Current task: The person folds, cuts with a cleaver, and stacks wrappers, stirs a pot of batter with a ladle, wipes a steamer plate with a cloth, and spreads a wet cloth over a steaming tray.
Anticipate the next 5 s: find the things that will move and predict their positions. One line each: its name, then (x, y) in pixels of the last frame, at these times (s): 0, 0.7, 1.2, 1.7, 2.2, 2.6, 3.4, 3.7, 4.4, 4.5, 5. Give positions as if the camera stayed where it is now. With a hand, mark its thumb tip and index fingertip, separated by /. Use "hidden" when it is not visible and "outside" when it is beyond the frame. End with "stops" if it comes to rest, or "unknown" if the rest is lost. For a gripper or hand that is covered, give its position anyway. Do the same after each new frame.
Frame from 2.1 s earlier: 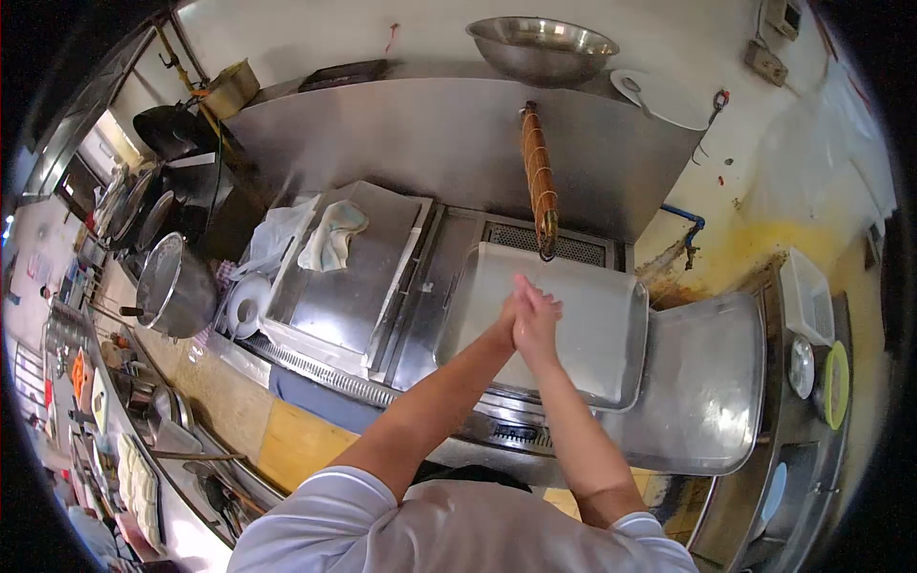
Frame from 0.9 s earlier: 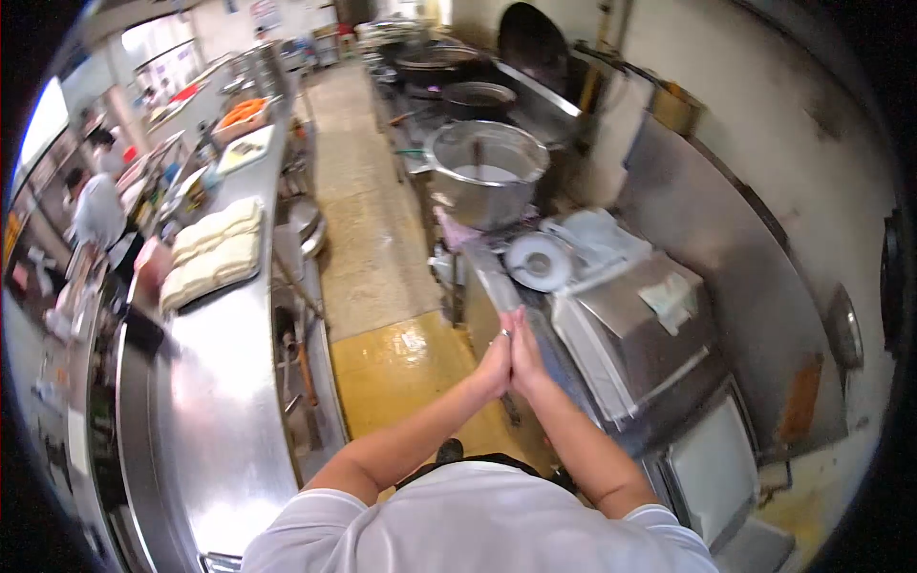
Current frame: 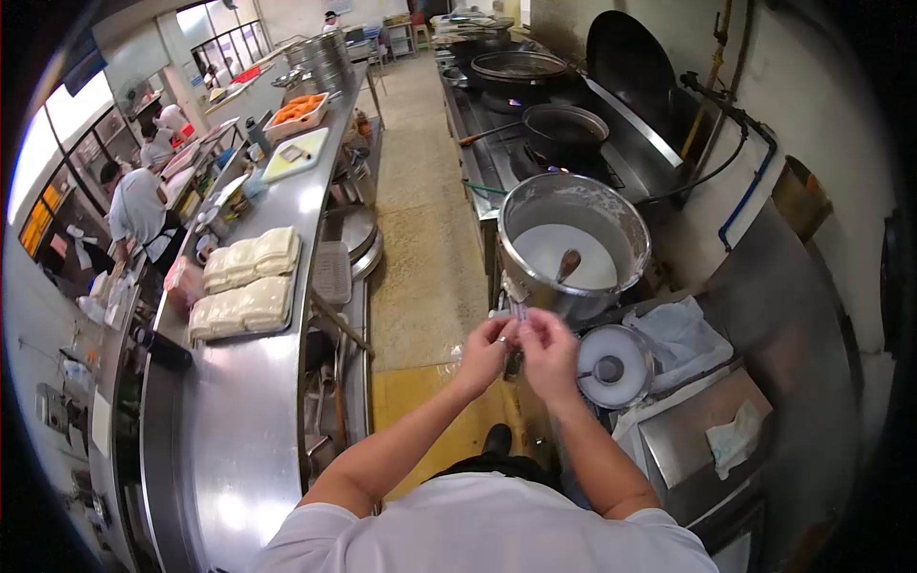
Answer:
long metal ladle with wooden handle: (567, 266) (595, 250) (565, 265) (562, 255) (579, 269) (574, 255) (567, 253) (596, 262) (590, 250) (596, 259) (549, 258)
left hand: (514, 323)/(521, 323) (529, 267)/(532, 262) (522, 267)/(526, 261) stops
right hand: (525, 327)/(527, 316) (636, 239)/(650, 237) (605, 276)/(607, 278) (564, 292)/(573, 279) (614, 279)/(614, 283) (585, 299)/(591, 284) (583, 297)/(589, 286) (623, 293)/(627, 293) (606, 305)/(615, 290) (613, 302)/(620, 294) (555, 292)/(562, 291)

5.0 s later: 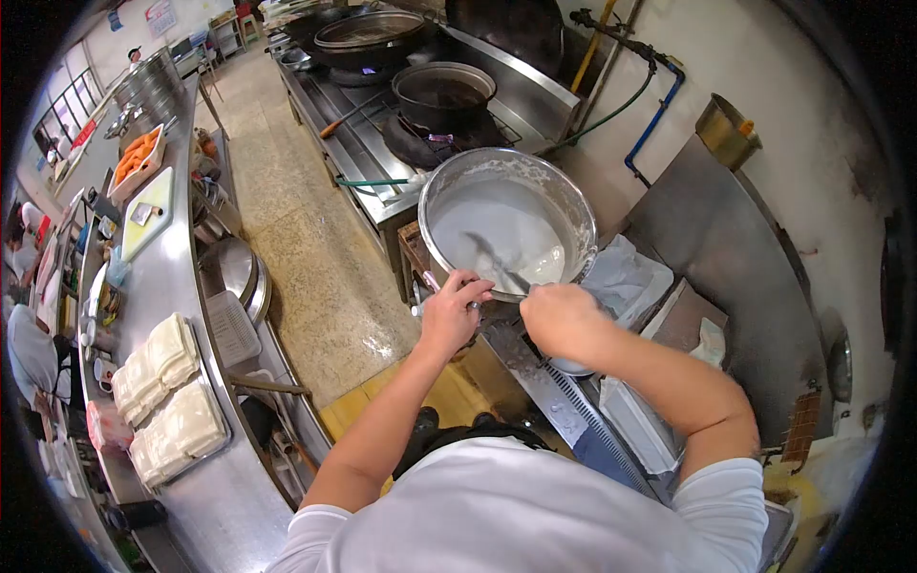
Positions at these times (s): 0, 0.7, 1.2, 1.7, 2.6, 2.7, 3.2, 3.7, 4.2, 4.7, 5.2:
long metal ladle with wooden handle: (504, 271) (514, 280) (559, 266) (527, 249) (551, 259) (555, 273) (535, 247) (527, 286) (527, 262) (559, 246) (534, 258)
right hand: (544, 323)/(546, 317) (576, 310)/(578, 310) (615, 302)/(615, 301) (566, 312)/(569, 302) (599, 313)/(596, 309) (611, 309)/(609, 306) (582, 310)/(583, 302) (569, 303)/(575, 312) (581, 321)/(569, 315) (599, 342)/(605, 320) (574, 313)/(579, 304)

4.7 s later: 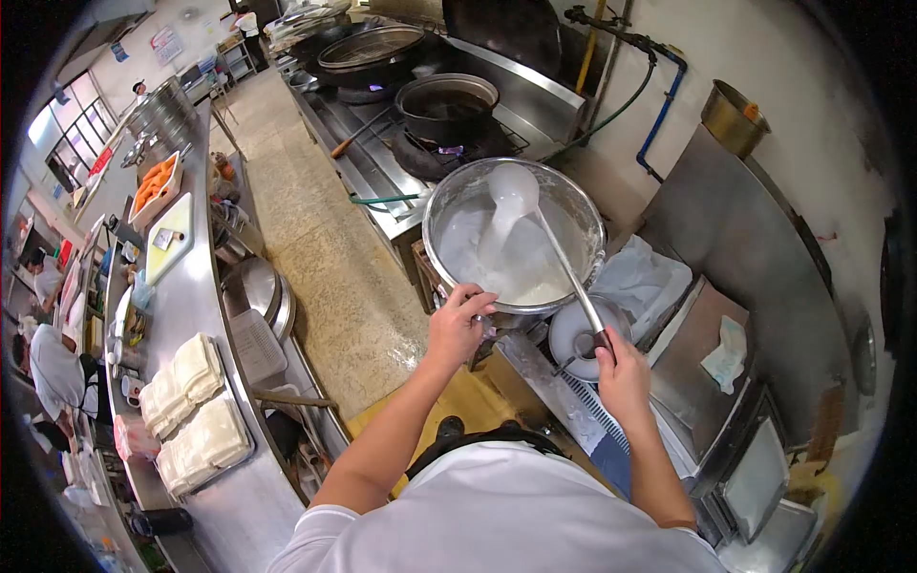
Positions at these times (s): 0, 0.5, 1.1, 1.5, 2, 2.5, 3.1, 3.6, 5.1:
long metal ladle with wooden handle: (559, 255) (535, 268) (507, 294) (552, 264) (540, 297) (528, 280) (549, 269) (559, 292) (563, 303)
square steel steamer lid: (702, 358) (702, 358) (702, 358) (702, 358) (702, 358) (702, 358) (702, 358) (702, 358) (736, 365)
white towel with blue stripe: (725, 354) (725, 354) (725, 354) (725, 354) (725, 354) (725, 354) (725, 354) (725, 354) (749, 351)
left hand: (485, 310)/(493, 299) (488, 311)/(492, 303) (487, 309)/(490, 302) (477, 315)/(490, 301) (480, 314)/(491, 302) (476, 318)/(491, 304) (476, 312)/(492, 300) (489, 313)/(497, 300) (636, 431)/(638, 417)
right hand: (603, 351)/(610, 328) (578, 323)/(583, 313) (563, 331)/(564, 327) (599, 311)/(602, 303) (581, 308)/(593, 318) (574, 334)/(567, 349) (575, 363)/(587, 342) (577, 317)/(586, 293) (742, 359)/(746, 362)

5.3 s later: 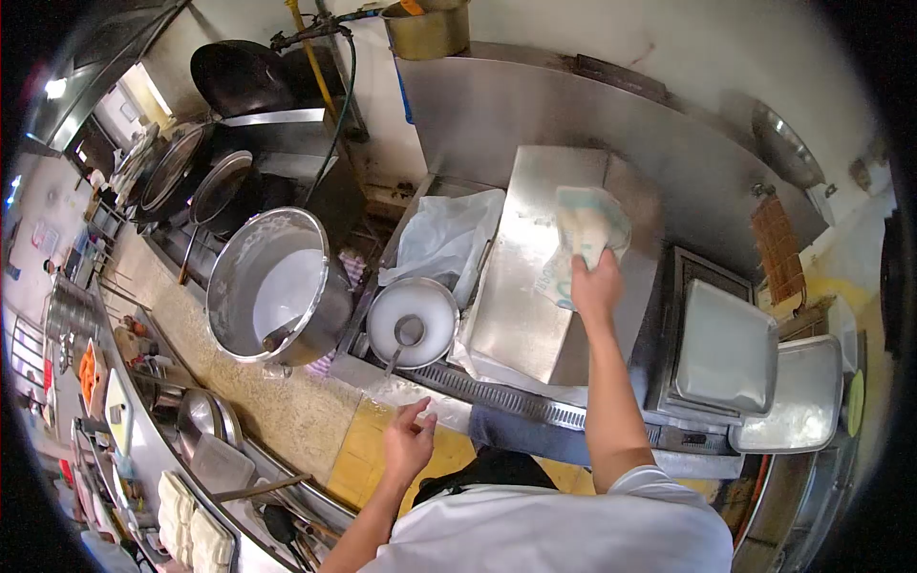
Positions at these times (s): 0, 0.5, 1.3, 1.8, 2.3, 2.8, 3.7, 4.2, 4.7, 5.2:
square steel steamer lid: (562, 265) (388, 323) (195, 548) outside outside outside stops
white towel with blue stripe: (585, 238) (394, 362) (196, 562) outside outside outside outside stops
left hand: (434, 417)/(428, 400) (380, 468)/(372, 450) outside outside outside outside outside (441, 559)/(429, 545) (600, 517)/(594, 501) (635, 464)/(631, 446)
right hand: (577, 255)/(593, 253) (410, 408)/(446, 408) outside/(214, 569) outside outside outside outside/(316, 572) (447, 559)/(445, 541) (600, 513)/(601, 497) (679, 410)/(680, 402)

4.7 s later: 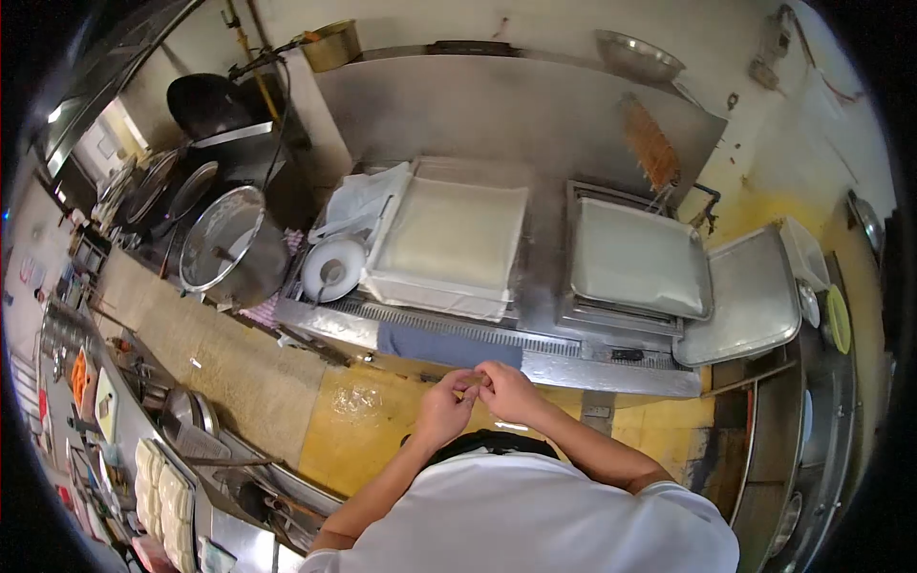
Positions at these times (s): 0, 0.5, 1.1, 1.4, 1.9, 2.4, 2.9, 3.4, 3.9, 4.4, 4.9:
white steaming cloth with rice sheet: (447, 244) (447, 244) (447, 244) (447, 244) (455, 245) (435, 221) (370, 303) (238, 531) outside hidden outside
left hand: (476, 390)/(470, 374) (511, 337)/(504, 322) (423, 217)/(420, 212) (397, 173)/(394, 173) (404, 171)/(402, 170) (336, 185)/(335, 183) (209, 362)/(210, 365) outside unknown
right hand: (480, 390)/(479, 373) (562, 294)/(565, 289) (562, 217)/(567, 221) (531, 190)/(535, 191) (527, 186)/(530, 187) (528, 166)/(531, 162) (443, 191)/(449, 187) (127, 448)/(130, 444) unknown

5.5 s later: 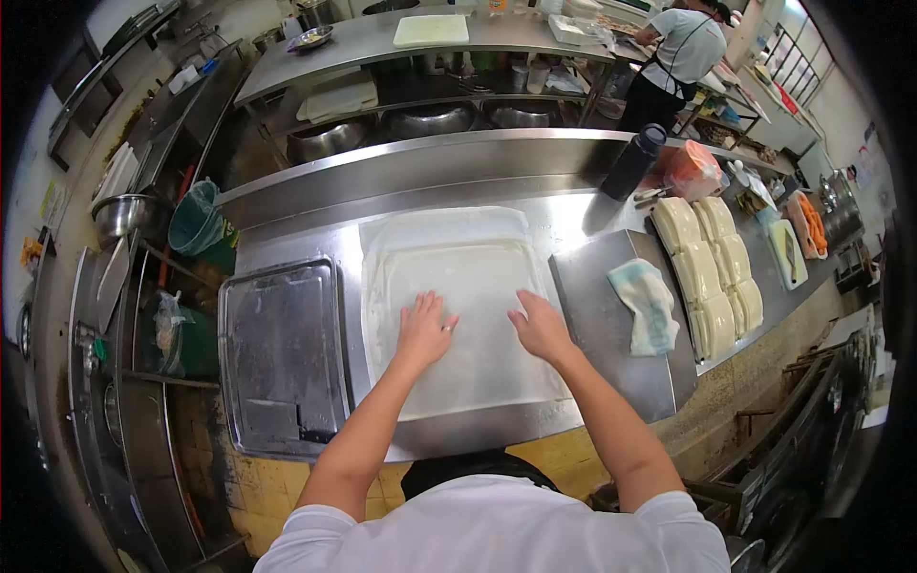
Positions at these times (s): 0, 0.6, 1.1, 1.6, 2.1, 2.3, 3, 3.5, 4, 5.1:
white steaming cloth with rice sheet: (463, 315) (463, 315) (460, 317) (465, 338) (467, 341) (461, 340) (450, 341) (459, 341) stops
left hand: (454, 320)/(438, 297) (452, 274)/(441, 247) (369, 243)/(359, 237) (360, 309)/(360, 303) (389, 321)/(387, 308) (390, 330)/(388, 317) (388, 296)/(375, 273) (392, 261)/(369, 232) (377, 238)/(362, 226) (403, 319)/(400, 314)
right hand: (512, 313)/(521, 294) (459, 262)/(471, 245) (513, 221)/(515, 206) (548, 287)/(545, 279) (507, 265)/(518, 236) (486, 262)/(501, 221) (411, 238)/(431, 196) (479, 280)/(507, 249) (435, 316)/(439, 287) (470, 329)/(471, 296)

